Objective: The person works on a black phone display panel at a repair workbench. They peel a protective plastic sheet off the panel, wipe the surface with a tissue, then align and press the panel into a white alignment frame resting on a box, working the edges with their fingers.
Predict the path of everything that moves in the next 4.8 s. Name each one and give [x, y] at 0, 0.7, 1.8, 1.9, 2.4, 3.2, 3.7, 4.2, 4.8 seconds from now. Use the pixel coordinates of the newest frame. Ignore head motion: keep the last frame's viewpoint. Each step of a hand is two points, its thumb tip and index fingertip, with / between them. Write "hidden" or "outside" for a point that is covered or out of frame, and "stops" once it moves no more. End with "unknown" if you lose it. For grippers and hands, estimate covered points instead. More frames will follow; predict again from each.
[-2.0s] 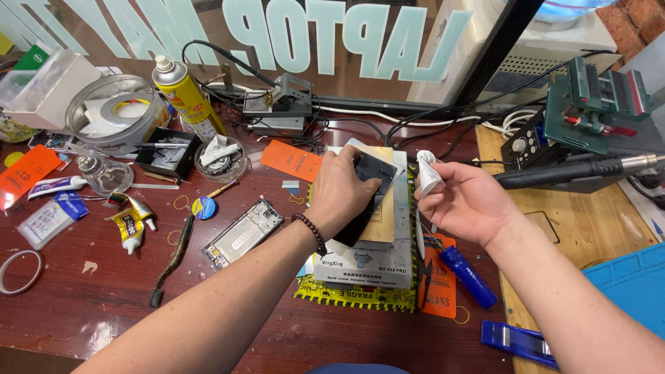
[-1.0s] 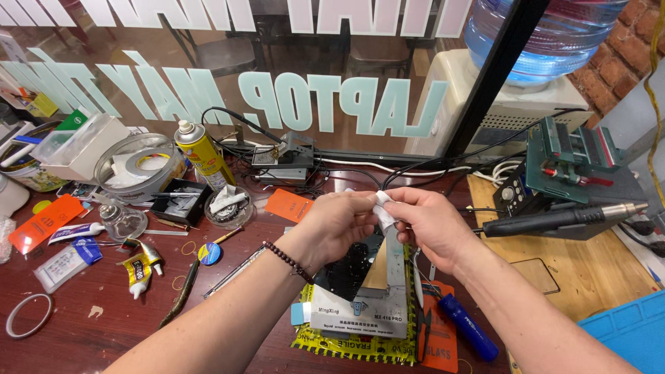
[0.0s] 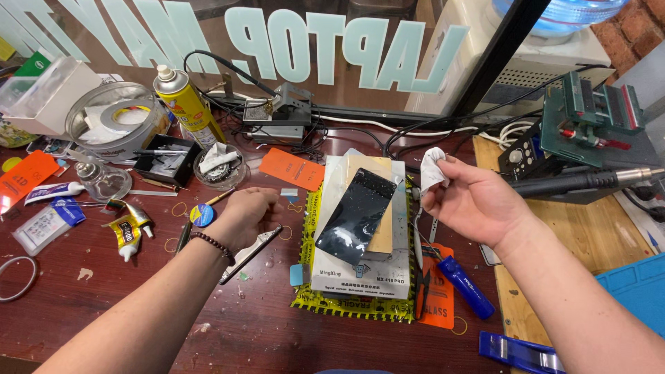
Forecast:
crumpled white tissue: [432, 169] [425, 178] [369, 183] [373, 189] [376, 186] [428, 196] [424, 204] [412, 188] [414, 188]
left hand: [278, 197]/[278, 196] [348, 182]/[339, 174] [382, 217]/[363, 178] [382, 217]/[362, 175] [384, 218]/[361, 177] [382, 219]/[364, 179] [362, 201]/[352, 168] [366, 191]/[366, 179] [365, 187]/[366, 177]
right hand: [444, 161]/[436, 156] [429, 174]/[423, 167] [384, 189]/[372, 186] [391, 197]/[377, 194] [392, 193]/[377, 189] [431, 196]/[423, 189] [431, 197]/[431, 187] [395, 168]/[405, 185] [406, 170]/[404, 174]

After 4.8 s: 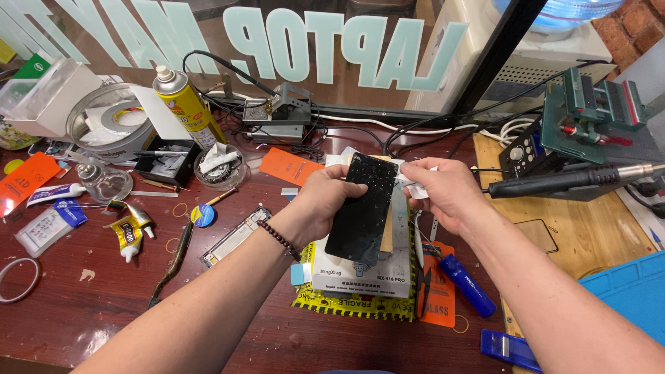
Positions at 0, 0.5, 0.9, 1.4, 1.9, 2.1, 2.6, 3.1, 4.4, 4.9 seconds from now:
black phone display panel: [362, 210] [373, 209] [384, 218] [404, 219] [405, 220] [405, 220] [403, 216] [395, 219] [357, 196] [350, 197]
crumpled white tissue: [415, 186] [406, 207] hidden hidden hidden hidden hidden hidden [402, 196] [409, 194]
left hand: [365, 186]/[366, 176] [368, 182]/[377, 177] [363, 169]/[353, 156] [360, 174]/[359, 164] [365, 178]/[356, 165] [360, 178]/[356, 168] [342, 174]/[342, 170] [357, 177]/[346, 161] [342, 167]/[346, 171] [336, 170]/[337, 174]
right hand: [406, 168]/[405, 173] [388, 176]/[386, 182] [384, 177]/[378, 178] [393, 177]/[393, 181] [393, 179]/[393, 183] [396, 177]/[395, 182] [399, 173]/[398, 178] [390, 177]/[387, 181] [383, 165]/[385, 174] [398, 156]/[397, 180]

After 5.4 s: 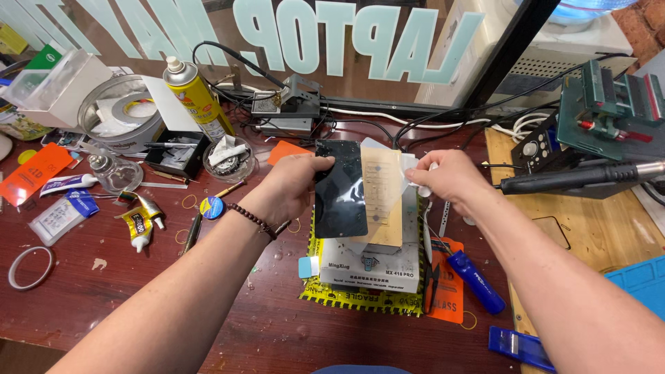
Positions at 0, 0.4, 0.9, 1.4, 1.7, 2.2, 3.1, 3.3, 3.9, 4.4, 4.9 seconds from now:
black phone display panel: [340, 189] [341, 201] [315, 189] [293, 161] [349, 178] [376, 190] stops
translucent white plastic sheet: [382, 193] [385, 190] [474, 128] [386, 152] [384, 191] stops
small clear dropper bottle: [470, 219] [470, 219] [470, 219] [470, 219] [470, 219] [470, 219] [427, 170] [421, 168] [420, 172] [416, 177] [480, 204]
left hand: [331, 159]/[333, 164] [337, 170]/[338, 179] [303, 162]/[312, 169] [280, 132]/[291, 140] [336, 148]/[342, 150] [368, 168]/[341, 137] [387, 228]/[350, 162] [384, 229]/[354, 164] [385, 231]/[359, 164] [383, 231]/[358, 164] [383, 216]/[357, 159]
right hand: [407, 174]/[415, 177] [411, 161]/[416, 185] [490, 117]/[498, 118] [401, 143]/[396, 146] [404, 180]/[406, 187] [486, 229]/[504, 213] [417, 174]/[426, 153] [411, 180]/[418, 155] [413, 186]/[422, 171] [410, 193]/[418, 175] [478, 205]/[494, 196]

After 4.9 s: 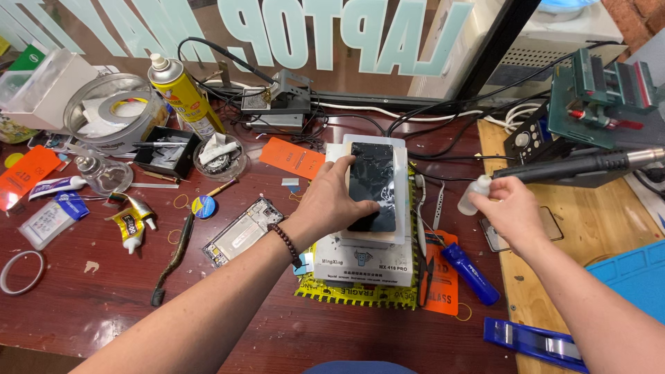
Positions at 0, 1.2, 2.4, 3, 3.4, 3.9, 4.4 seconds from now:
crumpled white tissue: hidden [418, 165] [386, 159] [372, 181] [384, 164] [377, 190] [385, 198]
left hand: [376, 210]/[349, 154] [410, 160]/[418, 160] [384, 211]/[359, 159] [383, 218]/[358, 161] [383, 223]/[358, 159] [383, 225]/[357, 158] [382, 229]/[357, 157]
right hand: [472, 197]/[488, 188] [417, 151]/[417, 149] [389, 166]/[386, 162] [380, 180]/[374, 175] [389, 175]/[383, 171] [387, 194]/[379, 190] [393, 204]/[388, 200]

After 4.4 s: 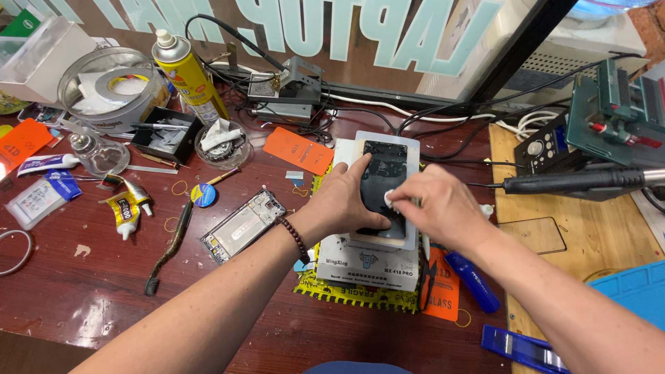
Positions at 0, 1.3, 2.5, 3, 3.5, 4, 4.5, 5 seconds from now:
crumpled white tissue: [391, 198] [375, 150] [405, 159] [402, 165] [372, 159] [382, 150] [370, 171] [384, 160]
left hand: [385, 229]/[363, 153] [389, 214]/[366, 151] [392, 212]/[368, 151] [391, 210]/[367, 152] [393, 208]/[346, 146] [393, 208]/[351, 151] [346, 172]/[341, 147] [365, 182]/[353, 148]
right hand: [399, 205]/[394, 200] [382, 154]/[379, 151] [408, 163]/[406, 160] [407, 170]/[404, 166] [379, 159]/[376, 157] [386, 156]/[382, 153] [379, 174]/[373, 170] [388, 168]/[385, 164]

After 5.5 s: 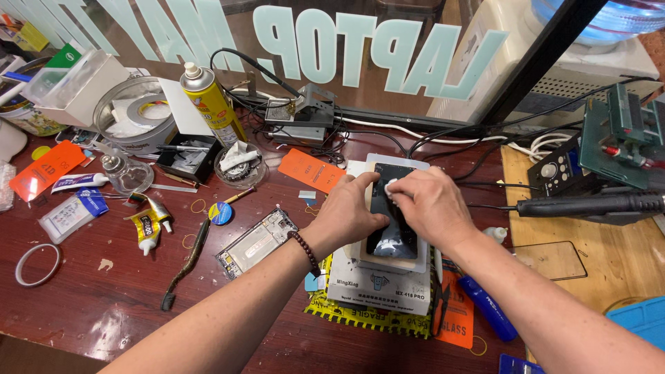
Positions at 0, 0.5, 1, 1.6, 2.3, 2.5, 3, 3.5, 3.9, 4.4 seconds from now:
crumpled white tissue: [391, 188] [381, 203] [387, 198] [388, 185] [398, 180] [378, 196] [387, 203] [400, 180] [386, 176] [379, 175]
left hand: [386, 224]/[375, 174] [384, 223]/[377, 174] [384, 225]/[383, 179] [389, 225]/[377, 172] [389, 228]/[376, 176] [388, 225]/[376, 173] [369, 214]/[365, 170] [380, 175]/[361, 160] [376, 183]/[364, 170] [380, 186]/[365, 166]
right hand: [394, 196]/[391, 191] [392, 209]/[385, 204] [395, 206]/[391, 201] [394, 195]/[390, 190] [402, 189]/[398, 184] [389, 205]/[384, 202] [397, 210]/[393, 206] [406, 185]/[405, 180] [390, 177]/[387, 173] [387, 175]/[384, 172]

